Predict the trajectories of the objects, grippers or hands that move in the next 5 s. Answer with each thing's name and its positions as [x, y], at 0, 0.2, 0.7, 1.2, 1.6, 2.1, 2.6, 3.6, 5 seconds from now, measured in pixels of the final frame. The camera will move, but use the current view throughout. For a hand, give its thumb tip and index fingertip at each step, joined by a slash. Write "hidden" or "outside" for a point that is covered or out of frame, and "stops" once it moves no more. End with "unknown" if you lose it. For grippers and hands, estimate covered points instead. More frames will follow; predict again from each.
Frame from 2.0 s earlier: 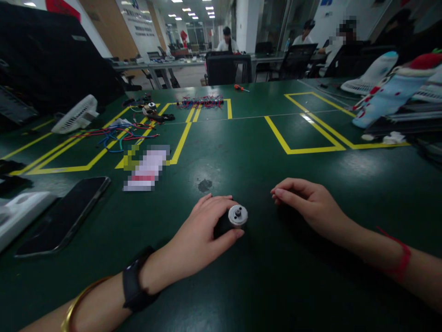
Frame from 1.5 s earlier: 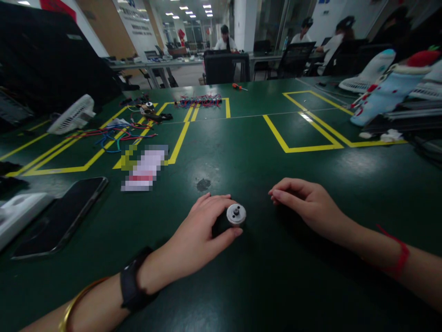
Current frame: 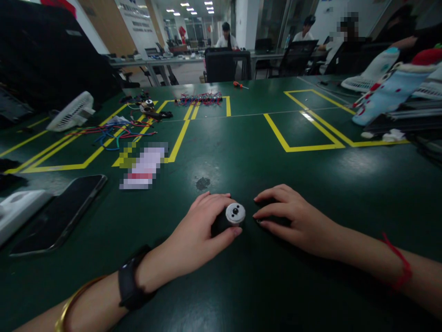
small dark metal nut: [257, 219] [259, 222] [259, 222] [259, 222] [254, 215] [236, 211] [260, 222] stops
right hand: [266, 225]/[256, 219] [274, 204]/[266, 198] [281, 185]/[277, 182] [272, 218]/[260, 215] [260, 219]/[255, 217] [246, 215]/[236, 212] [281, 187]/[277, 189] [239, 214]/[233, 211] [280, 197]/[276, 198]

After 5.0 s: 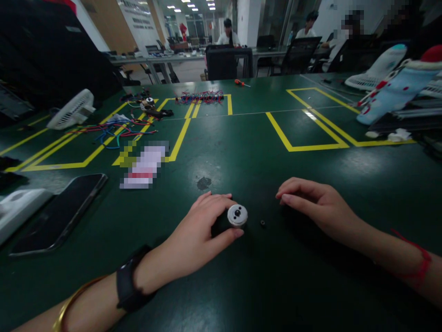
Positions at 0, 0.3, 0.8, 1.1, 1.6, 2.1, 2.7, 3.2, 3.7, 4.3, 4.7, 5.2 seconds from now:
small dark metal nut: [262, 223] [262, 223] [262, 223] [253, 212] [240, 213] [238, 213] [238, 213] [238, 213] [235, 211] [262, 222] stops
right hand: [282, 198]/[279, 198] [282, 196]/[278, 196] [270, 228]/[260, 217] [260, 217]/[255, 212] [251, 222]/[236, 214] [282, 190]/[278, 195] [282, 192]/[278, 198] [264, 221]/[253, 214] [243, 211]/[240, 210] [268, 226]/[263, 224] [271, 221]/[264, 213] [284, 188]/[280, 190]

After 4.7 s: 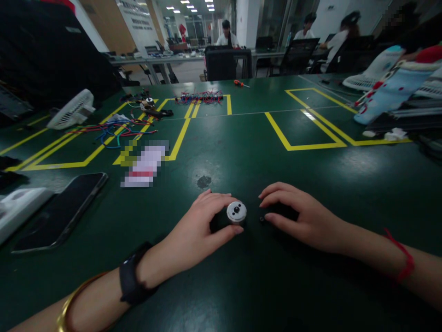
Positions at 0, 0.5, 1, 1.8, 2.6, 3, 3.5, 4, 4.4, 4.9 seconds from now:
small dark metal nut: [262, 219] [262, 219] [262, 219] [235, 209] [237, 209] [237, 209] [237, 209] [252, 194] [262, 218] [263, 219]
right hand: [270, 217]/[263, 210] [283, 185]/[279, 187] [281, 189]/[276, 191] [240, 214]/[233, 211] [283, 189]/[279, 197] [281, 192]/[276, 199] [260, 212]/[251, 202] [257, 202]/[255, 200] [268, 222]/[264, 220] [288, 180]/[285, 178]

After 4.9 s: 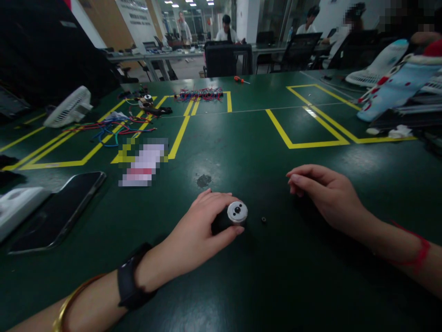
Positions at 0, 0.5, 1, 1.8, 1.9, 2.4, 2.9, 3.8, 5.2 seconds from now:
small dark metal nut: [264, 219] [264, 219] [261, 219] [237, 209] [237, 209] [237, 209] [237, 209] [263, 217] [264, 220]
right hand: [290, 179]/[286, 177] [286, 183]/[283, 181] [267, 223]/[263, 219] [267, 200]/[264, 201] [275, 192]/[273, 195] [280, 193]/[278, 199] [273, 206]/[269, 207] [270, 218]/[266, 216] [280, 206]/[266, 208]

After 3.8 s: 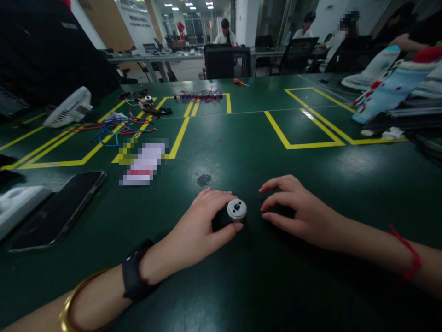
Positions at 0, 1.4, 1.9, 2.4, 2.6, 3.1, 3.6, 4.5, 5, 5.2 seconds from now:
small dark metal nut: [262, 214] [263, 218] [248, 202] [237, 206] [237, 206] [237, 206] [237, 206] [259, 216] stops
right hand: [269, 215]/[265, 213] [278, 204]/[266, 205] [256, 209]/[248, 206] [261, 206]/[256, 205] [271, 199]/[267, 200] [273, 193]/[271, 196] [267, 208]/[261, 206] [266, 220]/[260, 217] [281, 183]/[278, 185] [282, 179]/[279, 181]

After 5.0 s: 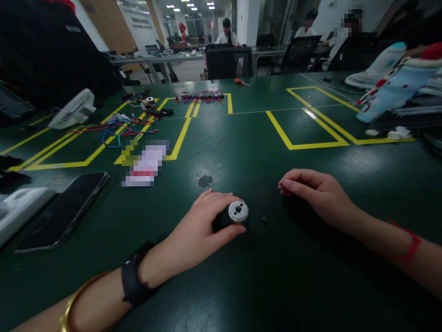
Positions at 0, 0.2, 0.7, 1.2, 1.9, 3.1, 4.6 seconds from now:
small dark metal nut: [264, 219] [264, 219] [264, 219] [262, 218] [240, 209] stops
right hand: [283, 184]/[281, 187] [285, 181]/[281, 182] [279, 189]/[275, 191] [269, 221]/[264, 216] [255, 207]/[253, 210] [302, 164]/[299, 173] [270, 217]/[264, 213]

